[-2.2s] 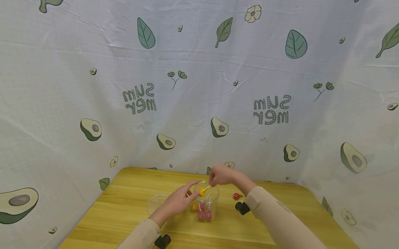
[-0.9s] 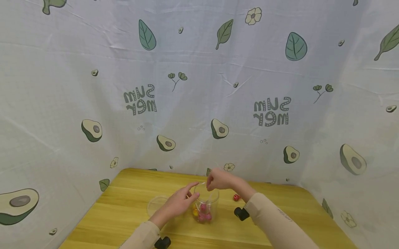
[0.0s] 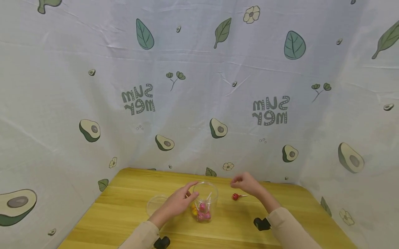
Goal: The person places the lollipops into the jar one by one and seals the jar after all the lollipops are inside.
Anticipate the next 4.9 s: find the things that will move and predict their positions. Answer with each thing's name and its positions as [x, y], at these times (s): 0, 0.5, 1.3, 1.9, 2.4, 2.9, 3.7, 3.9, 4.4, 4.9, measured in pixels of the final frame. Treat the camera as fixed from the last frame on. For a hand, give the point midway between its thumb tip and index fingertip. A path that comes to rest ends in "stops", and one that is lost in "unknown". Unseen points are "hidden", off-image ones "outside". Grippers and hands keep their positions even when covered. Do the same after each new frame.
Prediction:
right hand: [238, 187] [247, 191] [252, 194] [255, 197] [255, 197] [255, 200] [255, 202] stops

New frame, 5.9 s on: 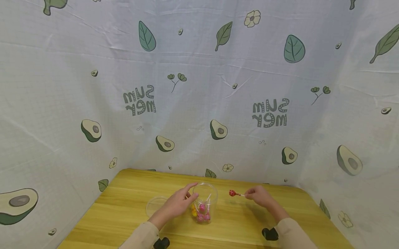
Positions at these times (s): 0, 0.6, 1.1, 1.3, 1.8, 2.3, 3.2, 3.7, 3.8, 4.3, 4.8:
red lollipop: [233, 193] [230, 187] [225, 183] [223, 183] [217, 182] [209, 189] [204, 200] [202, 205] stops
right hand: [254, 198] [251, 191] [246, 186] [243, 184] [237, 181] [229, 185] [221, 192] [218, 194] [216, 195] [211, 194] [205, 194]

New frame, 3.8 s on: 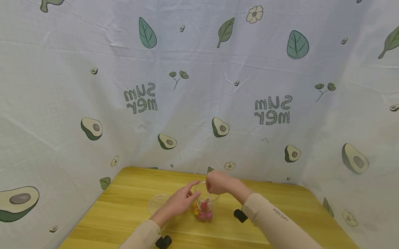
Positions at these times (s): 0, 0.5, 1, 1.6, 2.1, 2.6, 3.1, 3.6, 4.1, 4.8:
left hand: [207, 188] [208, 188] [203, 185] [184, 194] [171, 200] [163, 208] [161, 210] [160, 210] stops
right hand: [218, 193] [214, 193] [207, 193] [188, 204] [178, 208] [175, 211] [175, 211] [177, 211] [176, 211] [172, 208]

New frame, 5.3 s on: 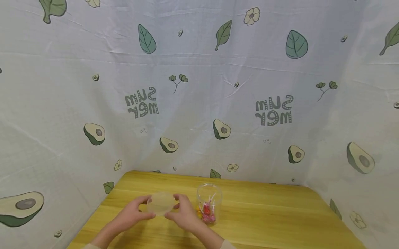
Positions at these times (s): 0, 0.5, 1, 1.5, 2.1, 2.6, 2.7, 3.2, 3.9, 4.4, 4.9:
clear round jar lid: [161, 204] [164, 204] [173, 204] [187, 201] [198, 197] [204, 193] [206, 192] [211, 189] stops
left hand: [160, 207] [163, 206] [171, 206] [183, 205] [193, 198] [199, 194] [200, 194] [207, 186] [211, 189] [210, 191] [211, 195]
right hand: [175, 207] [180, 207] [191, 203] [208, 201] [217, 202] [224, 195] [225, 193] [229, 191] [225, 194] [224, 194] [224, 197]

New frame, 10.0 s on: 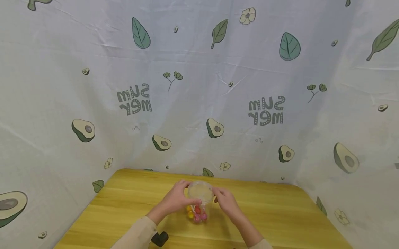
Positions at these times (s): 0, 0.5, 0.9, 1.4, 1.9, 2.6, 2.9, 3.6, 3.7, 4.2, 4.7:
right hand: [219, 193] [219, 195] [218, 191] [212, 190] [211, 191] stops

